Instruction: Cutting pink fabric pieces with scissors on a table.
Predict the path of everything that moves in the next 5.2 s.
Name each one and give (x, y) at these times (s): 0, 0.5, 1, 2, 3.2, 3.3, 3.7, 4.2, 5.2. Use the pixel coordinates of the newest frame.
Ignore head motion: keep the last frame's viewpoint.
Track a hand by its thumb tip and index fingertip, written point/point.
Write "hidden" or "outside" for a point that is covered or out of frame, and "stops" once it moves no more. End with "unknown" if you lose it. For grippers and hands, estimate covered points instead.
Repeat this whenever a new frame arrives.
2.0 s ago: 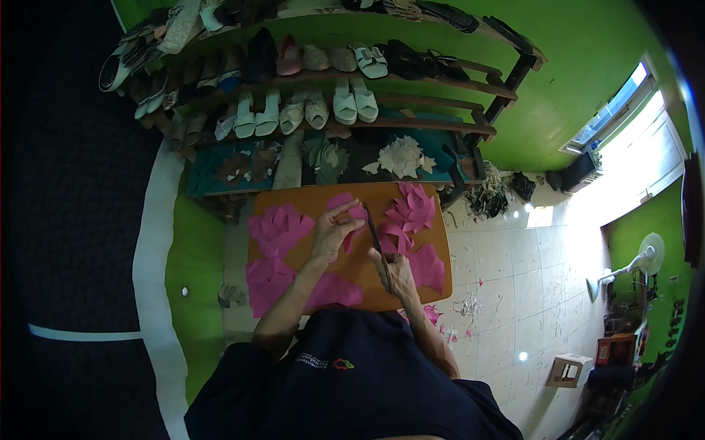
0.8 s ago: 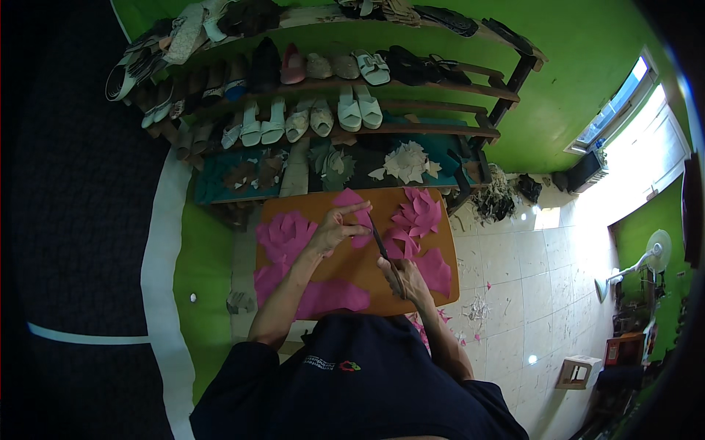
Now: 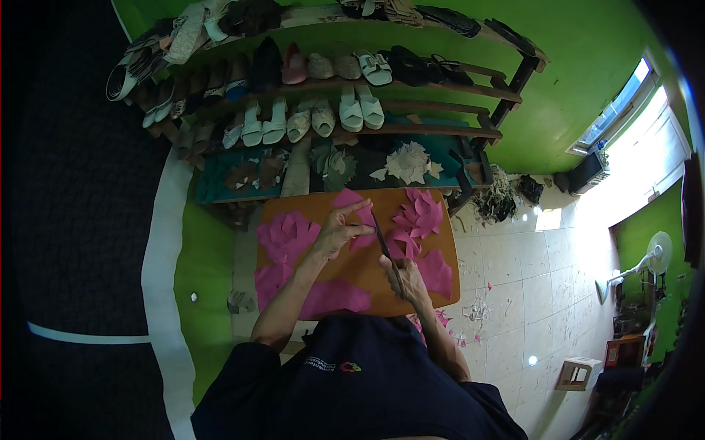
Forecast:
large dark scissors: (386, 251) (387, 254) (384, 251) (387, 250) (398, 249) (406, 240) (449, 209) (435, 265) (413, 249)
curved pink fabric piece: (358, 216) (356, 216) (365, 221) (369, 225) (366, 265) (373, 256) (414, 217) stops
curved pink fabric piece: (404, 243) (404, 243) (404, 243) (404, 243) (404, 243) (404, 243) (404, 243) (398, 246) (382, 208)
left hand: (370, 234)/(369, 203) (367, 234)/(369, 205) (370, 237)/(370, 206) (373, 231)/(366, 208) (363, 266)/(349, 250) (360, 259)/(343, 246) (379, 263)/(377, 256) (412, 261)/(411, 253) (386, 218)/(386, 204)
right hand: (381, 257)/(390, 280) (383, 263)/(396, 284) (382, 257)/(389, 280) (386, 255)/(387, 276) (381, 270)/(389, 266) (389, 262)/(398, 257) (437, 223)/(440, 226) (429, 273)/(430, 279) (404, 257)/(406, 269)

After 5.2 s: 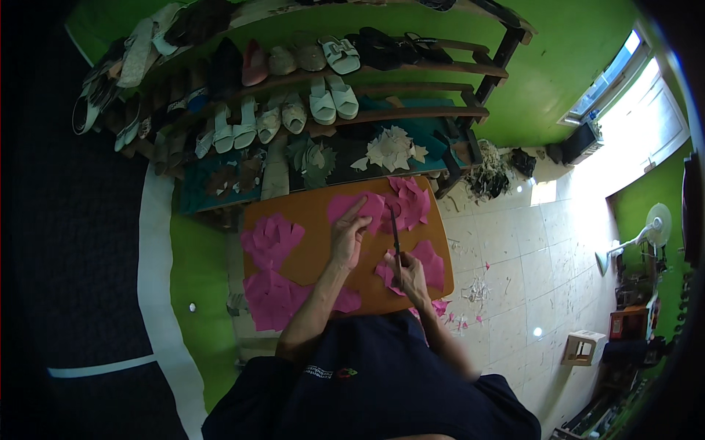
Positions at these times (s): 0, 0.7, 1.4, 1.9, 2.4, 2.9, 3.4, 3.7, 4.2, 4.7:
large dark scissors: (397, 246) (367, 252) (360, 247) (363, 242) (363, 247) (365, 251) stops
curved pink fabric piece: (358, 209) (330, 206) (323, 206) (329, 210) (327, 213) (328, 212) (329, 214) (323, 211) (326, 213) (335, 219)
left hand: (364, 219)/(364, 202) (352, 212)/(338, 192) (343, 211)/(327, 192) (351, 220)/(336, 199) (342, 215)/(333, 201) (347, 224)/(343, 202) (347, 227)/(344, 205) (347, 227)/(343, 204) (347, 229)/(342, 205) (354, 237)/(347, 208)
right hand: (388, 257)/(392, 267) (357, 262)/(367, 272) (347, 261)/(367, 272) (349, 254)/(365, 264) (354, 256)/(364, 271) (356, 264)/(370, 273) (362, 262)/(367, 281) (359, 262)/(367, 278) (355, 266)/(370, 281) (357, 264)/(370, 275)

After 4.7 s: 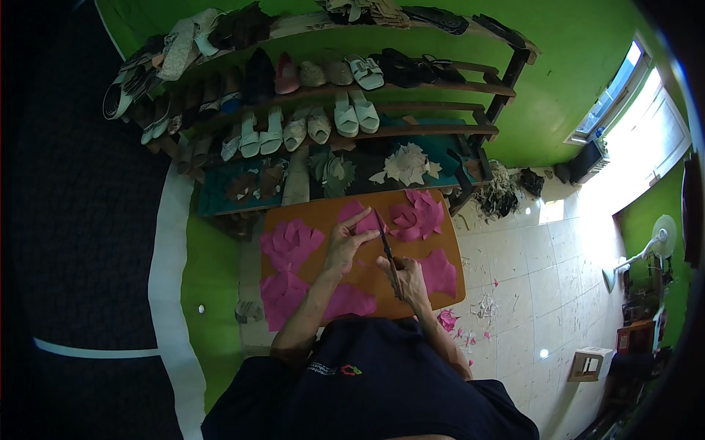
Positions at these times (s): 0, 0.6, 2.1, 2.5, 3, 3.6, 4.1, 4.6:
curved pink fabric piece: (361, 217) (352, 226) stops
left hand: (377, 236)/(371, 210) (361, 231)/(359, 216) (374, 233)/(362, 207) (373, 234)/(361, 208) (373, 234)/(364, 217) (369, 232)/(360, 215) (375, 235)/(364, 218) (368, 234)/(361, 215)

